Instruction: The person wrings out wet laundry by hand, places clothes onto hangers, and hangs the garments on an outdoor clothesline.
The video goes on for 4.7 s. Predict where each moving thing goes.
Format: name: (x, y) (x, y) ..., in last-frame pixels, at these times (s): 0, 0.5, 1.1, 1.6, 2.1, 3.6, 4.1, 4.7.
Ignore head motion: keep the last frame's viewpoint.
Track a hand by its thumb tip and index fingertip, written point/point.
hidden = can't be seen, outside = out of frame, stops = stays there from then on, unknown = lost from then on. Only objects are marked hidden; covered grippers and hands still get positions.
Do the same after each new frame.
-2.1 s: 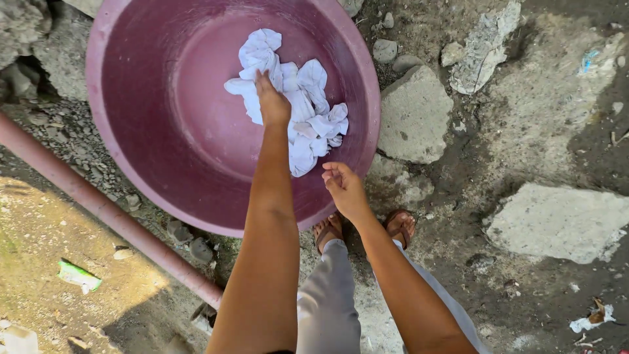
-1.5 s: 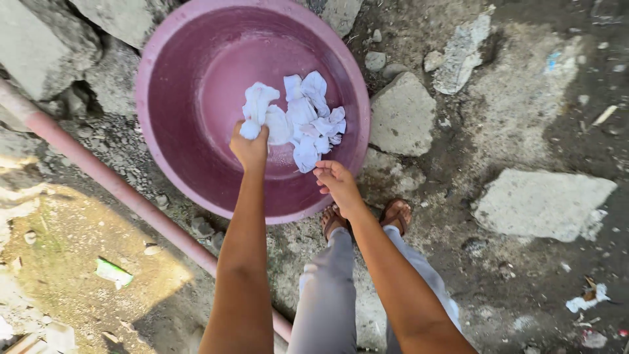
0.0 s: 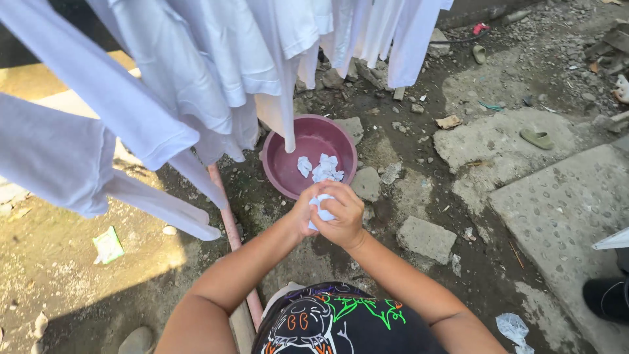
white T-shirt: (321, 208) (289, 180) (291, 173) (315, 141) (346, 129) (327, 168) (325, 156) (311, 159)
left hand: (318, 172)/(329, 177) (315, 172)/(303, 179) (296, 152)/(291, 154) (297, 125)/(302, 128) (299, 126)/(297, 107) (340, 139)/(349, 132) (304, 132)/(307, 122) (269, 146)/(279, 143)
right hand: (314, 200)/(322, 201) (262, 209)/(265, 205) (262, 190)/(252, 185) (325, 141)/(339, 126) (403, 128)/(401, 124) (356, 137)/(347, 111) (353, 123)/(350, 112) (372, 130)/(353, 128)

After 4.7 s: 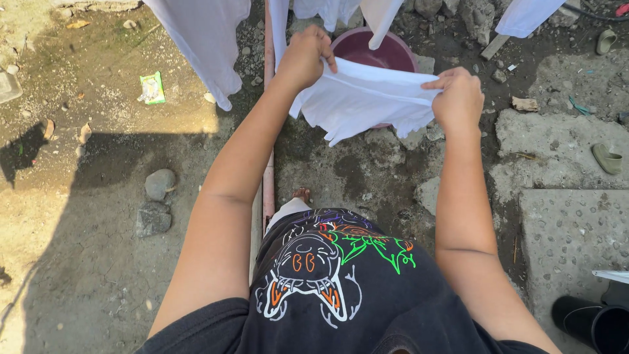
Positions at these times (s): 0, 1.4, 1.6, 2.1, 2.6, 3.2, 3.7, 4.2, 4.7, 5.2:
white T-shirt: (362, 100) (259, 85) (266, 88) (163, 13) outside outside outside outside outside outside
left hand: (321, 65)/(334, 68) (201, 79)/(205, 21) (183, 93)/(192, 34) outside unknown
right hand: (448, 94)/(426, 82) (328, 69)/(311, 22) (328, 63)/(303, 27) outside unknown

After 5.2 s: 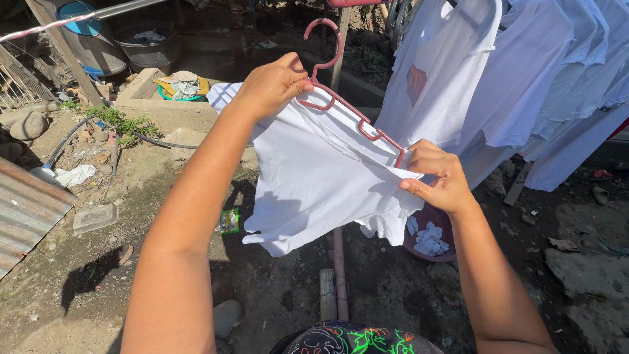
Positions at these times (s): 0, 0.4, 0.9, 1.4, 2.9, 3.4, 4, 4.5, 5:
white T-shirt: (319, 172) (327, 172) (320, 174) (316, 130) (176, 209) stops
red plastic hanger: (319, 103) (324, 104) (330, 91) (324, 8) outside hidden hidden hidden hidden
bunch of black and red empty hangers: (447, 6) (447, 6) outside outside hidden hidden hidden hidden hidden
left hand: (315, 85)/(304, 89) (319, 91)/(305, 86) (338, 38)/outside outside unknown
right hand: (396, 186)/(406, 175) (341, 128)/(363, 99) (367, 107)/(388, 111) (367, 28)/(388, 37) (347, 161)/(365, 138) (550, 311)/(550, 301) outside (437, 301)/(439, 297) (393, 263)/(394, 259)

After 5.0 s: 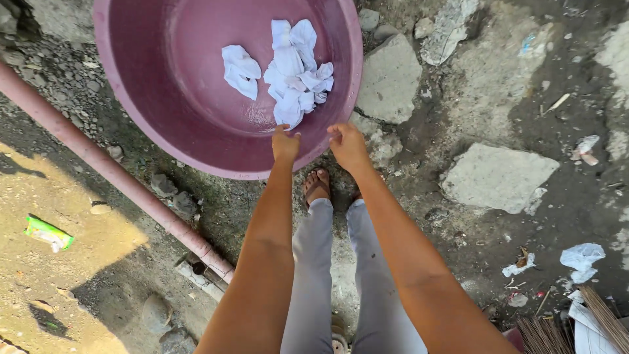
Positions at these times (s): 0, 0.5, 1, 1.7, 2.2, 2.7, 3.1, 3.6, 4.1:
bunch of white socks: (293, 98) (307, 79) (289, 77) (264, 131) (323, 203) outside hidden hidden hidden
left hand: (298, 133)/(287, 125) (303, 93)/(292, 88) (265, 73)/(245, 30) (254, 117)/(256, 106) (312, 287)/(286, 195) unknown
right hand: (332, 137)/(330, 128) (317, 78)/(316, 71) (322, 75)/(323, 66) (275, 153)/(273, 124) (350, 247)/(332, 226) unknown

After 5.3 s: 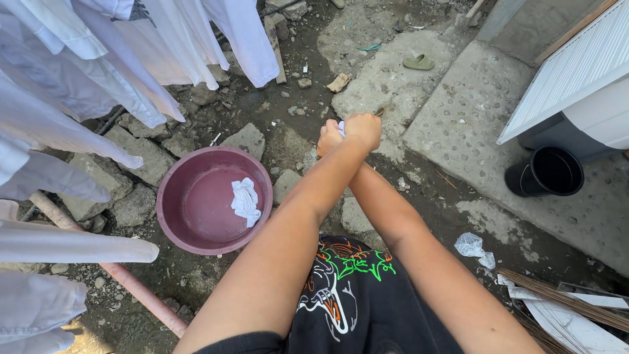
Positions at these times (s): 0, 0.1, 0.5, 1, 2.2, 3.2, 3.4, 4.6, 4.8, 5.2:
bunch of white socks: (341, 128) (343, 127) (357, 124) (367, 121) (369, 107) (400, 42) (402, 15) outside outside outside
left hand: (368, 135)/(370, 132) (371, 136)/(373, 132) (384, 133)/(385, 129) (373, 101)/(379, 106) (354, 89)/(362, 89) (390, 31)/(398, 34) (388, 12)/(399, 19) outside outside outside
right hand: (329, 153)/(335, 148) (333, 152)/(338, 147) (344, 147)/(351, 143) (366, 128)/(374, 116) (400, 96)/(389, 88) (409, 21)/(408, 21) outside outside outside outside

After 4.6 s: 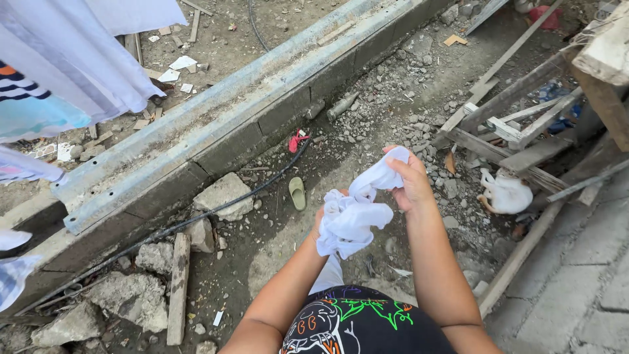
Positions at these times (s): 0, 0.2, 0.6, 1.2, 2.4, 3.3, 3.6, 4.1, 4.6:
bunch of white socks: (352, 216) (338, 167) (347, 101) (361, 57) outside outside outside outside outside
left hand: (343, 200)/(355, 192) (338, 146)/(350, 141) (344, 85)/(354, 81) (354, 46)/(360, 43) outside outside outside outside outside
right hand: (392, 161)/(390, 151) (389, 113)/(390, 100) (382, 61)/(375, 36) (368, 27)/(359, 29) outside outside outside outside outside

